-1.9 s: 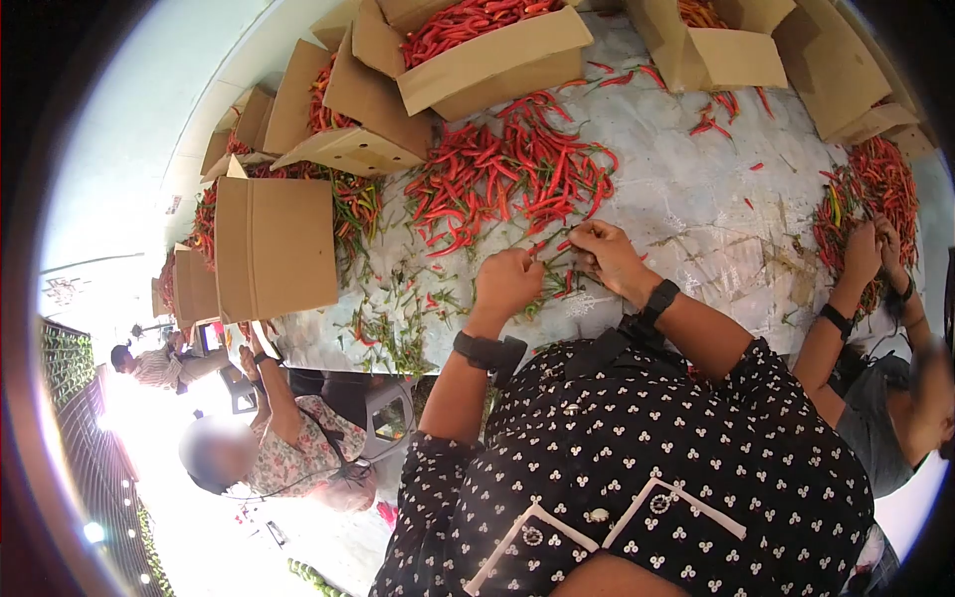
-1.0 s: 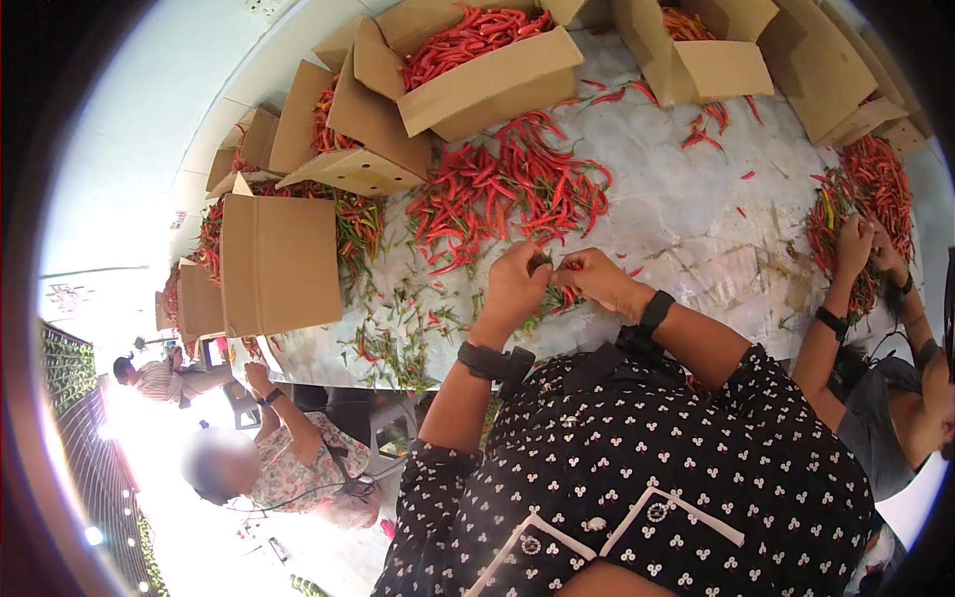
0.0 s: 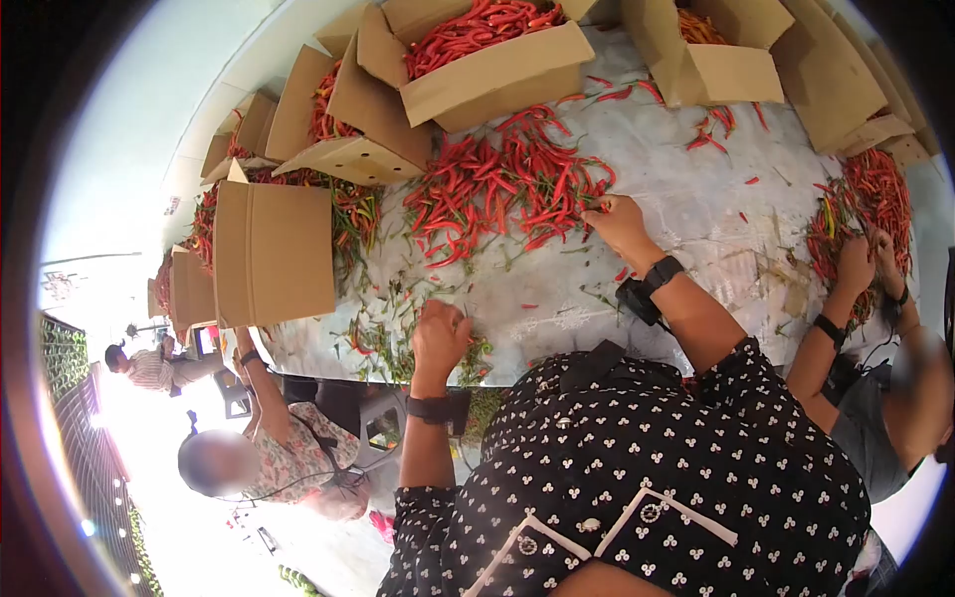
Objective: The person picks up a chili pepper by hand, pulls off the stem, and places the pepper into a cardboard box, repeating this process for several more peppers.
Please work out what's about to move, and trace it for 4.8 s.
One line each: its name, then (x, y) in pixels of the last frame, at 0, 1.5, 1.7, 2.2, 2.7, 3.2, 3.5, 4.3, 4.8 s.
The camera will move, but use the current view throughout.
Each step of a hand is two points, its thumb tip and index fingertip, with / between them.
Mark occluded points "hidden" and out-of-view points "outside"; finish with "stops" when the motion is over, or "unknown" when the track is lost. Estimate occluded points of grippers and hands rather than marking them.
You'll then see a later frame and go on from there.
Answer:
bunch of red chili peppers: (598, 207) (576, 262) (576, 263) (604, 246) (592, 250) (591, 252) (589, 249) (608, 233) (609, 242)
left hand: (470, 322)/(462, 320) (545, 273)/(539, 270) (549, 279)/(541, 280) (543, 257)/(533, 243) (547, 247)/(531, 240) (554, 239)/(538, 240) (563, 267)/(554, 263) (587, 279)/(578, 274) (559, 243)/(548, 233)
right hand: (580, 215)/(591, 212) (560, 254)/(564, 258) (560, 253)/(563, 259) (587, 229)/(590, 242) (571, 252)/(577, 253) (573, 257)/(574, 256) (571, 252)/(571, 250) (598, 225)/(601, 231) (595, 229)/(590, 235)

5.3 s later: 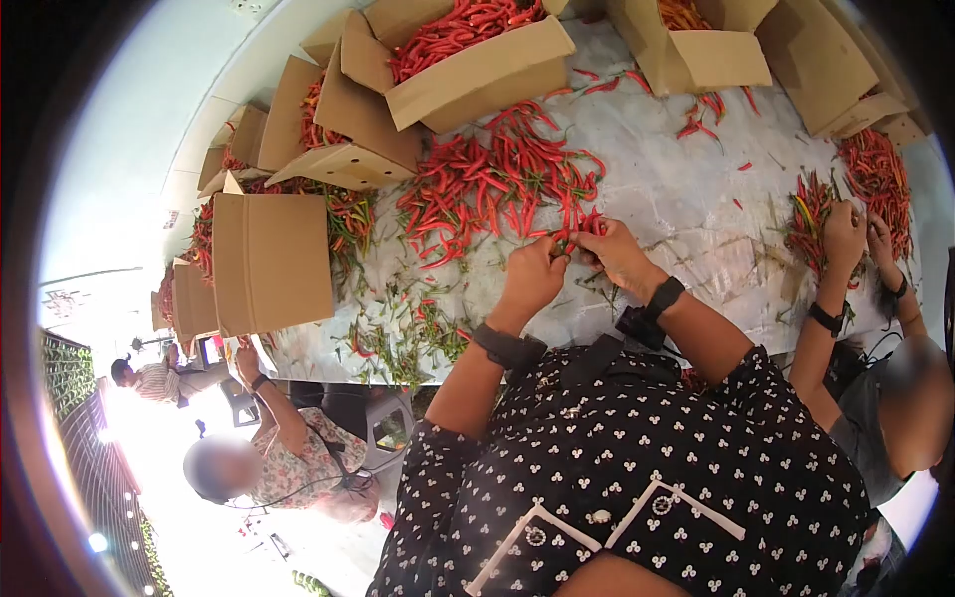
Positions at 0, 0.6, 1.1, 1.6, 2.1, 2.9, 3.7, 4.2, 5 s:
bunch of red chili peppers: (591, 237) (595, 237) (583, 233) (614, 235) (588, 245) (575, 154) hidden hidden hidden
bunch of red chili peppers: hidden hidden hidden hidden hidden hidden hidden (544, 240) (581, 239)
left hand: (564, 262)/(553, 254) (564, 265)/(560, 262) (561, 253)/(548, 258) (555, 247)/(541, 237) (559, 244)/(553, 244) (504, 249)/(498, 247) (530, 238)/(517, 235) (526, 265)/(523, 261) (536, 257)/(519, 261)
right hand: (572, 236)/(571, 235) (584, 223)/(582, 230) (566, 240)/(568, 237) (597, 227)/(600, 231) (570, 250)/(571, 249) (559, 146)/(557, 154) (568, 200)/(574, 208) (535, 247)/(535, 251) (580, 216)/(575, 228)

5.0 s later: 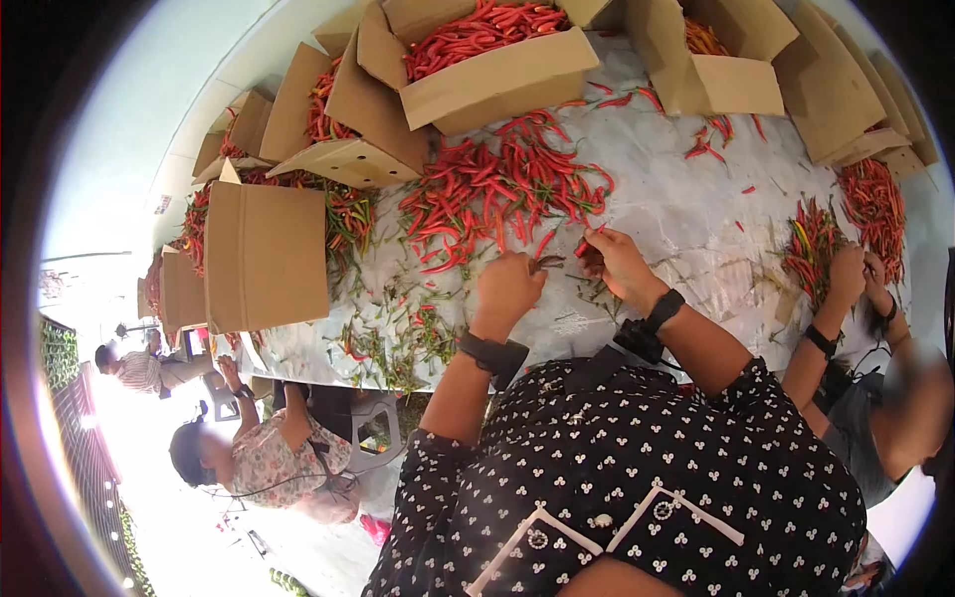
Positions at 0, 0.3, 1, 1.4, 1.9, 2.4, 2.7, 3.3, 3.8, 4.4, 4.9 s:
bunch of red chili peppers: (588, 254) (578, 264) (587, 261) (581, 265) (571, 272) (574, 268) (579, 261) (571, 273) (581, 281) (577, 270) (560, 278)
slender red chili pepper: (545, 243) (545, 243) (545, 243) (544, 245) (558, 277) hidden hidden hidden hidden hidden hidden
left hand: (542, 268)/(524, 272) (541, 272)/(534, 273) (554, 288)/(546, 288) (541, 257)/(529, 256) (547, 260)/(544, 263) (531, 240)/(523, 243) (533, 236)/(518, 234) (543, 258)/(546, 261) (548, 254)/(530, 252) (538, 255)/(532, 254) (529, 260)/(531, 275)
right hand: (589, 230)/(583, 242) (570, 253)/(566, 253) (580, 243)/(574, 249) (569, 245)/(568, 245) (555, 265)/(555, 267) (559, 260)/(563, 268) (570, 240)/(567, 243) (558, 264)/(559, 269) (561, 273)/(566, 279) (562, 262)/(561, 265) (543, 286)/(542, 287)

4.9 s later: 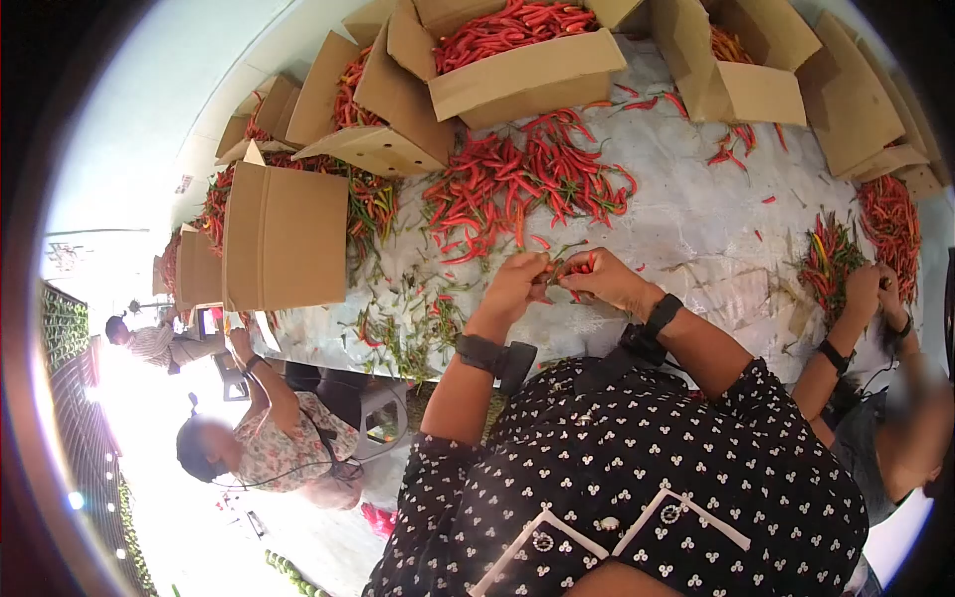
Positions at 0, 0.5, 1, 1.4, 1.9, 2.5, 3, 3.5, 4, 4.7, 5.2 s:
bunch of red chili peppers: (579, 275) (593, 268) (589, 265) (592, 263) (582, 277) (591, 269) (557, 273) (612, 253) (577, 271) (569, 276) (581, 267)
curved red chili pepper: hidden hidden hidden hidden hidden hidden hidden hidden hidden (546, 295) (574, 317)
left hand: (550, 256)/(550, 271) (521, 238)/(506, 238) (562, 276)/(553, 277) (566, 279)/(559, 278) (559, 254)/(562, 261) (491, 250)/(479, 245) (537, 249)/(531, 268) (470, 263)/(466, 265) (505, 258)/(498, 252) (543, 257)/(544, 264) (538, 268)/(542, 276)
right hand: (562, 282)/(561, 282) (580, 247)/(580, 252) (570, 256)/(568, 256) (576, 249)/(576, 250) (566, 272)/(570, 281) (576, 251)/(578, 264) (544, 280)/(549, 281) (596, 234)/(602, 242) (559, 260)/(557, 265) (554, 274)/(552, 276) (571, 251)/(565, 257)

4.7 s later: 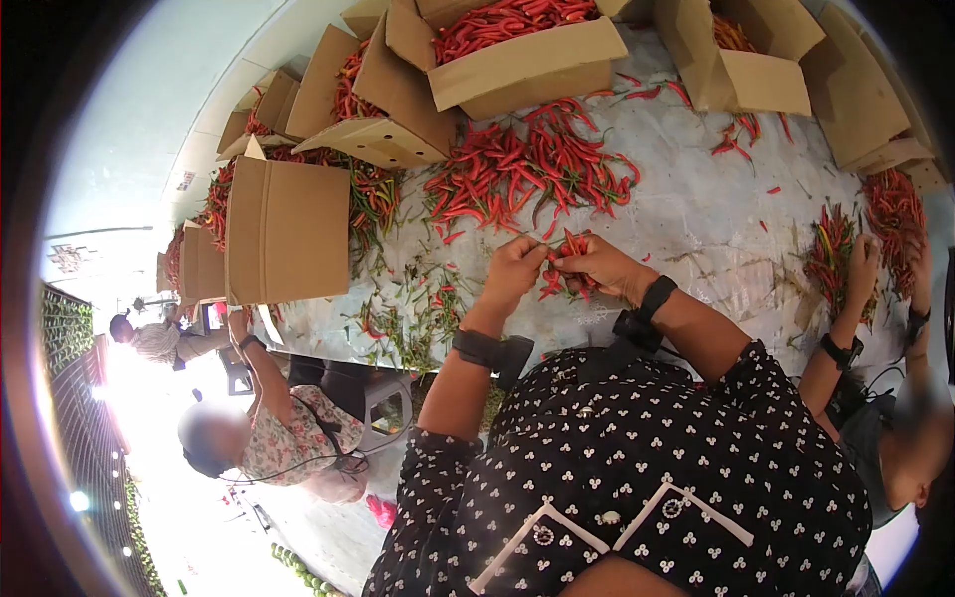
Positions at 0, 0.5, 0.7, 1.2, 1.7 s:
bunch of red chili peppers: (571, 266) (584, 257) (592, 251) (587, 263) (580, 268)
curved red chili pepper: (549, 285) (577, 307) (577, 306) (546, 271) (555, 271)
left hand: (545, 247)/(546, 254) (540, 258)/(544, 266) (573, 298)/(567, 288) (550, 263)/(550, 259) (548, 257)/(550, 259)
right hand: (556, 264)/(555, 266) (573, 241)/(568, 247) (583, 231)/(578, 241) (568, 254)/(569, 258) (564, 267)/(562, 268)

